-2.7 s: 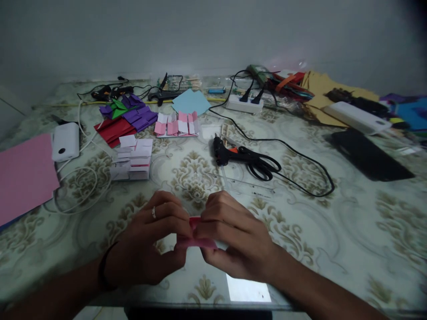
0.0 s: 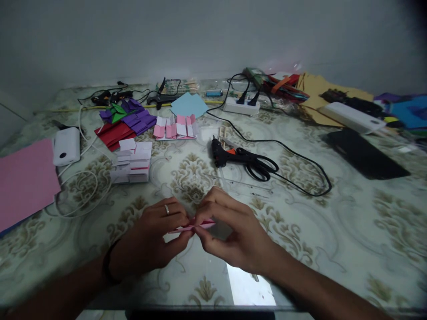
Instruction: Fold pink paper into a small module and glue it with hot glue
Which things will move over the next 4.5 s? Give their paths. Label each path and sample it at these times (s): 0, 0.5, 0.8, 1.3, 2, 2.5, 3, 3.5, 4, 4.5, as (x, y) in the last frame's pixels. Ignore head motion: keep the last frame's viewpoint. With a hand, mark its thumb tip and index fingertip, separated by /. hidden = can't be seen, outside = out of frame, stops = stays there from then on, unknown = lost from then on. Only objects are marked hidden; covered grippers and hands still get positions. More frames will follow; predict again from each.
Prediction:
small folded pink paper: (191, 228) (188, 228) (190, 230) (189, 233) (189, 216) (190, 212) (188, 209) (187, 210) (187, 215) (188, 216)
left hand: (188, 226)/(186, 238) (182, 216)/(180, 233) (187, 215)/(182, 234) (190, 231)/(185, 235) (177, 212)/(184, 211) (178, 216)/(185, 218) (179, 212)/(183, 214) (180, 211)/(181, 218) (180, 215)/(177, 218) (187, 217)/(184, 226)
right hand: (196, 224)/(199, 231) (209, 226)/(202, 229) (205, 233)/(192, 237) (194, 255)/(188, 248) (186, 218)/(193, 223) (188, 212)/(201, 212) (186, 208)/(194, 212) (183, 210)/(196, 217) (187, 210)/(198, 220) (185, 210)/(197, 221)

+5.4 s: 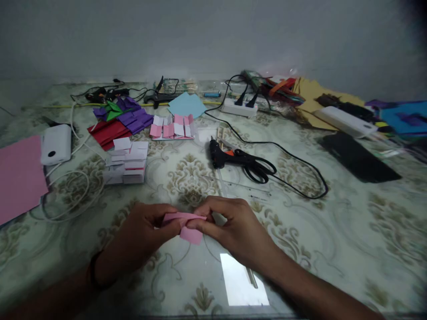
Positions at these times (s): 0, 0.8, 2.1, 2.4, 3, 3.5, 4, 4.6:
left hand: (182, 221)/(182, 230) (179, 223)/(179, 234) (181, 223)/(181, 231) (183, 222)/(177, 238) (183, 218)/(173, 234) (183, 218)/(177, 233) (184, 215)/(177, 229) unknown
right hand: (181, 217)/(193, 226) (182, 219)/(191, 229) (185, 219)/(196, 230) (180, 221)/(202, 232) (177, 228)/(182, 234) (177, 228)/(187, 239) (182, 215)/(197, 224) (190, 227)/(192, 226)

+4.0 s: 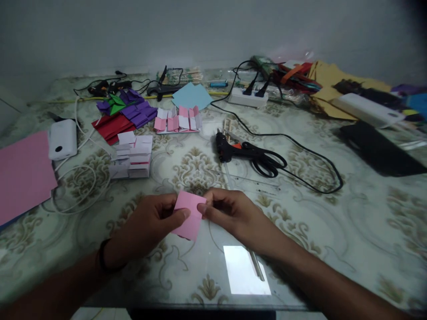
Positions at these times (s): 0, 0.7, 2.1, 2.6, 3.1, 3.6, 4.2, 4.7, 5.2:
small folded pink paper: (188, 215) (195, 221) (195, 212) (192, 211) (191, 213) (191, 208) (180, 202) (190, 207) (187, 215)
right hand: (189, 209)/(204, 218) (196, 221)/(198, 220) (198, 210)/(208, 224) (189, 216)/(211, 219) unknown

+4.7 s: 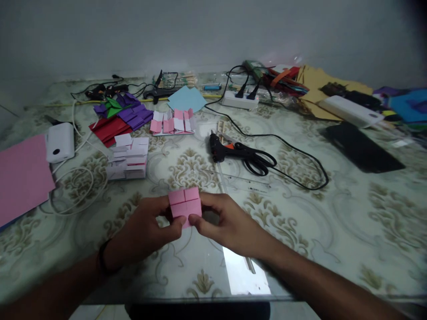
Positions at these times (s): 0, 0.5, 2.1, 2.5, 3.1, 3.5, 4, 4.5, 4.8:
small folded pink paper: (185, 205) (182, 213) (188, 202) (185, 205) (185, 210) (186, 212) (182, 203) (183, 212) (186, 214)
left hand: (181, 217)/(180, 224) (181, 223)/(182, 228) (183, 207)/(181, 216) (181, 206)/(171, 218) (183, 209)/(188, 217) (182, 212)/(186, 220) (179, 205)/(176, 212) (180, 213)/(174, 221) (182, 215)/(174, 223)
right hand: (191, 216)/(195, 224) (188, 224)/(188, 228) (189, 216)/(190, 223) (188, 211)/(195, 220) (189, 210)/(192, 217) (188, 213)/(191, 218) (190, 204)/(199, 211) (182, 220)/(196, 220) (183, 216)/(195, 219)

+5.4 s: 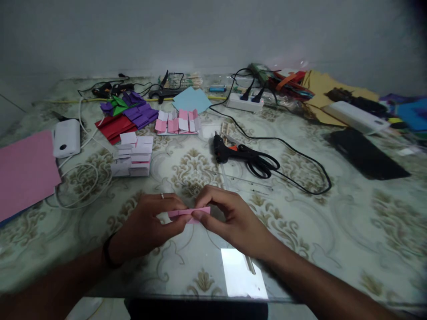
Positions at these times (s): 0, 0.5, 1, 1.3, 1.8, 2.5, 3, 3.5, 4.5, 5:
small folded pink paper: (189, 212) (189, 212) (190, 218) (190, 221) (189, 224) (198, 221) (197, 214) (191, 226) (193, 217) (191, 215)
left hand: (187, 215)/(188, 225) (186, 211)/(190, 217) (185, 216)/(187, 224) (184, 219)/(189, 227) (186, 224)/(186, 234) (188, 219)/(190, 229) (179, 212)/(177, 222) (184, 220)/(174, 234) (187, 217)/(190, 226) (185, 215)/(185, 224)
right hand: (192, 212)/(197, 217) (192, 212)/(197, 220) (194, 218)/(196, 222) (198, 223)/(199, 227) (201, 228)/(202, 229) (199, 221)/(199, 221) (200, 215)/(202, 212) (194, 227)/(199, 226) (198, 220)/(199, 225) (192, 215)/(194, 219)

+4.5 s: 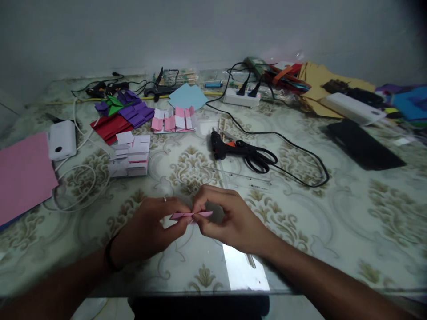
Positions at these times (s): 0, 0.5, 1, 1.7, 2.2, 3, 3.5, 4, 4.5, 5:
left hand: (186, 215)/(188, 224) (183, 213)/(184, 222) (181, 212)/(181, 222) (186, 217)/(181, 229) (183, 208)/(182, 219) (182, 212)/(182, 224) (186, 214)/(185, 224) (187, 211)/(193, 213) (187, 217)/(191, 228) (183, 215)/(180, 224)
right hand: (197, 217)/(198, 222) (190, 212)/(192, 216) (197, 210)/(198, 214) (196, 217)/(196, 219) (192, 211)/(194, 213) (199, 213)/(206, 216) (194, 216)/(198, 221) (194, 213)/(201, 221) (197, 223)/(201, 229) (200, 217)/(204, 222)

